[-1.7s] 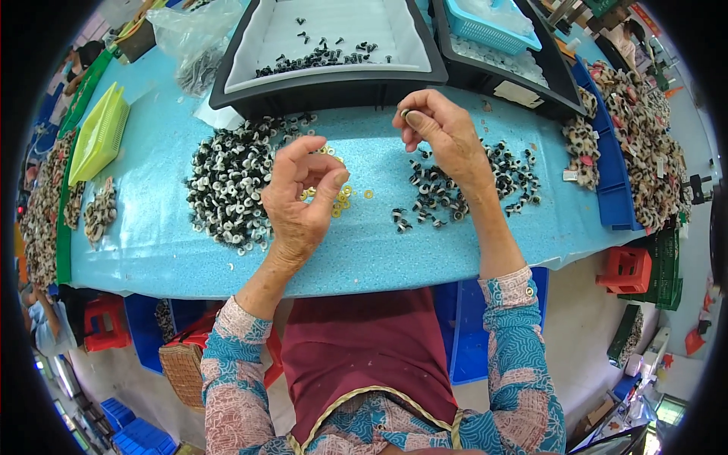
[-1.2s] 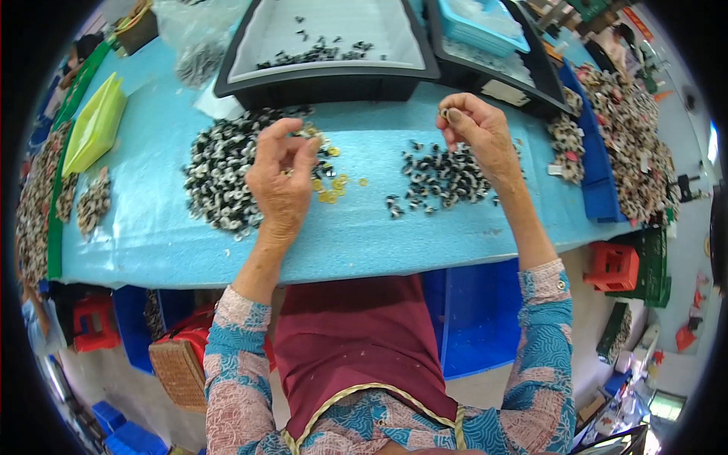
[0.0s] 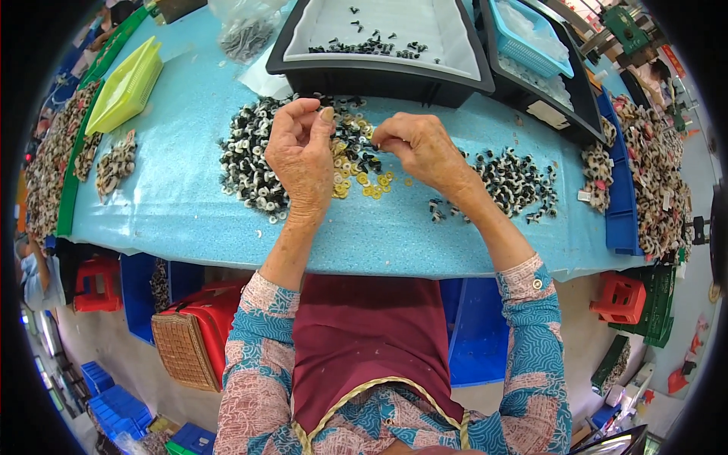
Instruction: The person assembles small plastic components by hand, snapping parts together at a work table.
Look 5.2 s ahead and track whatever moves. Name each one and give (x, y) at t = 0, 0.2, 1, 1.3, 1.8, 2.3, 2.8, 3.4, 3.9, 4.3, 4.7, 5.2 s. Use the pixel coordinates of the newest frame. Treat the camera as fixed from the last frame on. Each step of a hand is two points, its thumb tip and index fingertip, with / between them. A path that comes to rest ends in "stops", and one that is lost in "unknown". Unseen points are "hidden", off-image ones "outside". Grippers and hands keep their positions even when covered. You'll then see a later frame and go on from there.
small black plastic stud: hidden hidden (396, 137) (400, 155) (410, 144) (392, 153) (390, 156) (412, 134) (395, 151) (392, 150) (424, 120) hidden
left hand: (329, 110)/(317, 104) (326, 111)/(317, 106) (356, 129)/(356, 126) (365, 143)/(365, 137) (382, 179)/(383, 169) (382, 149)/(383, 149) (382, 151)/(384, 150) (387, 161)/(397, 149) (378, 144)/(377, 140) (382, 146)/(377, 140) (340, 119)/(326, 110) (344, 117)/(331, 116)
right hand: (385, 142)/(380, 138) (380, 142)/(374, 135) (400, 137)/(387, 131) (406, 154)/(397, 151) (410, 145)/(410, 136) (398, 163)/(397, 153) (395, 161)/(393, 149) (413, 137)/(412, 130) (400, 158)/(400, 141) (395, 157)/(388, 142) (425, 121)/(423, 118) (444, 163)/(450, 153)

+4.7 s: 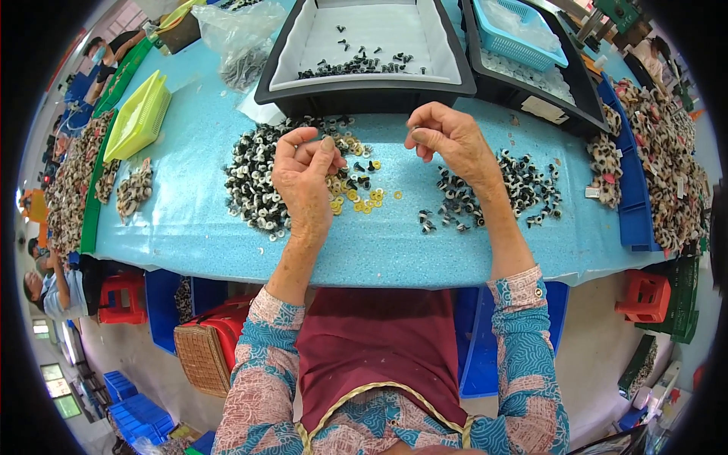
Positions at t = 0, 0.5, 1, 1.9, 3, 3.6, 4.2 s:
left hand: (328, 139)/(316, 132) (332, 138)/(320, 137) (350, 152)/(346, 147) (375, 161)/(371, 160) (377, 171)/(364, 157) (366, 146)/(364, 140) (375, 148)/(375, 145)
right hand: (412, 132)/(410, 130) (439, 172)/(445, 161) (390, 166)/(384, 158) (395, 167)/(393, 159) (390, 174)/(384, 168) (396, 161)/(392, 154) (396, 159)/(385, 144)

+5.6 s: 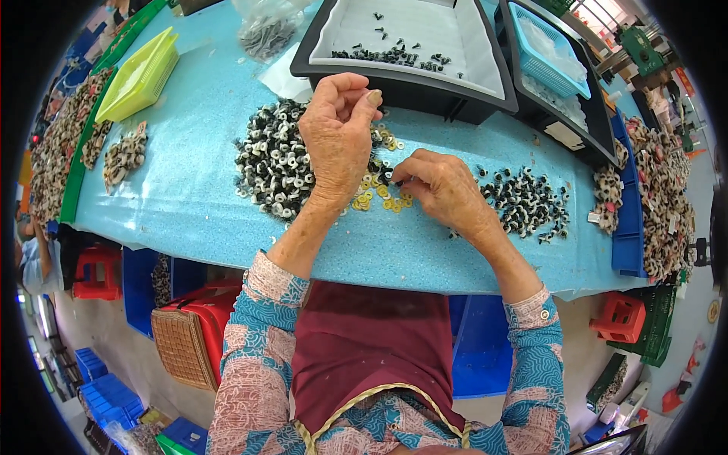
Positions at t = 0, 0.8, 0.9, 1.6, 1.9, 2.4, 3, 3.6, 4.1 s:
small black plastic stud: hidden (439, 133) (439, 133) (434, 141) (426, 152) (428, 154) (434, 156) (427, 151) (421, 153)
left hand: (377, 93)/(365, 86) (401, 166)/(404, 161) (401, 165)/(404, 161) (406, 152)/(408, 146) (414, 143)/(411, 150) (421, 152)/(417, 155) (426, 161)/(416, 154) (357, 143)/(359, 137) (370, 161)/(372, 157)
right hand: (410, 185)/(403, 176) (446, 132)/(440, 126) (445, 132)/(439, 125) (439, 142)/(432, 135) (434, 152)/(430, 144) (435, 154)/(431, 148) (438, 157)/(432, 150) (432, 155)/(430, 144) (427, 157)/(427, 148)

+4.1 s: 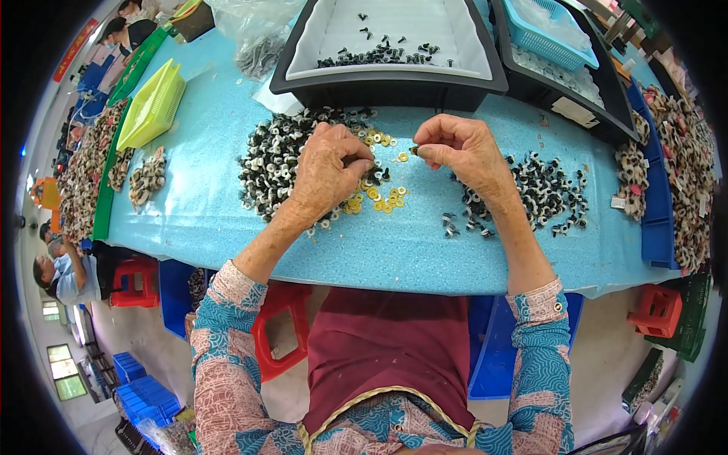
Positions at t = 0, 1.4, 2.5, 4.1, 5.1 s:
small black plastic stud: (414, 150) (448, 118) hidden hidden hidden
left hand: (366, 163)/(367, 160) (367, 137)/(347, 115) (376, 163)/(373, 159) (405, 141)/(410, 140) (372, 177)/(379, 170)
right hand: (420, 153)/(419, 144) (451, 116)/(443, 112) (414, 159)/(409, 151) (423, 149)/(419, 143) (424, 147)/(422, 138)

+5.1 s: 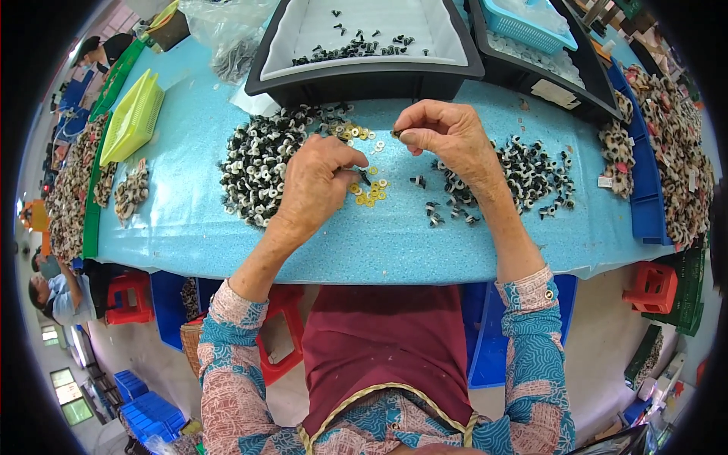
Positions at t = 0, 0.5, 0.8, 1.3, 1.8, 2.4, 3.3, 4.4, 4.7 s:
small black plastic stud: (396, 133) (382, 155) (380, 156) (386, 139) (411, 117) (415, 112) hidden hidden hidden
pile of yellow washers: (369, 193) (369, 193) (369, 193) (369, 193) (355, 201) (342, 208) (333, 186) (328, 204) (328, 204)
left hand: (351, 172)/(358, 164) (361, 157)/(368, 153) (366, 153)/(373, 149) (353, 136)/(333, 103) (392, 193)/(399, 181) (387, 151)/(387, 136) (364, 243)/(357, 203) (301, 227)/(297, 221) (309, 225)/(308, 217)
right hand: (401, 137)/(398, 129) (387, 158)/(380, 146) (386, 160)/(379, 146) (391, 142)/(379, 132) (414, 120)/(405, 116) (417, 111)/(411, 107) (414, 133)/(406, 124) (370, 180)/(368, 172) (369, 182)/(372, 172)

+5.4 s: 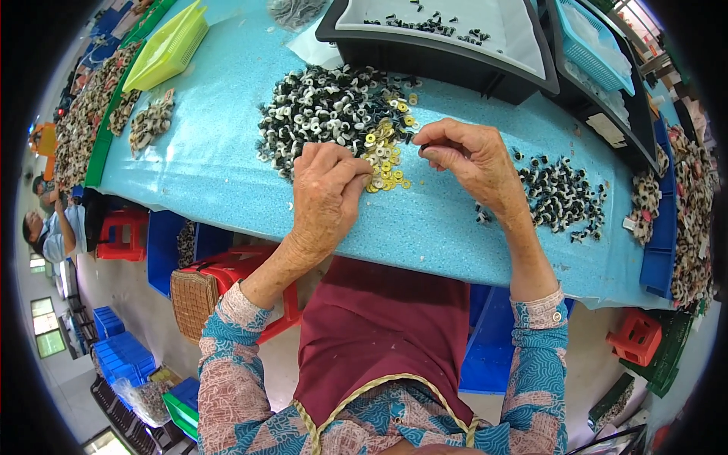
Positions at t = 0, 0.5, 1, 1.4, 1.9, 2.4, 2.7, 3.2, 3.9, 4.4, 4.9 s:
small black plastic stud: (423, 147) (410, 164) (405, 167) (406, 162) (411, 152) (411, 153) (411, 150) (402, 163) (404, 160) (448, 121) (457, 115)
left hand: (363, 177)/(368, 169) (392, 166)/(395, 161) (392, 166)/(393, 159) (394, 161)/(396, 154) (353, 182)/(351, 172) (360, 176)/(364, 174) (364, 170)/(374, 155) (380, 161)/(380, 156) (384, 154)/(374, 135) (388, 207)/(379, 185) (392, 204)/(381, 185)
right hand: (428, 153)/(419, 144) (417, 168)/(410, 157) (415, 172)/(406, 159) (415, 167)/(407, 153) (420, 159)/(414, 148) (420, 159)/(413, 148) (421, 156)/(414, 146) (407, 171)/(403, 156) (412, 168)/(398, 150) (455, 128)/(446, 116) (461, 116)/(448, 101)

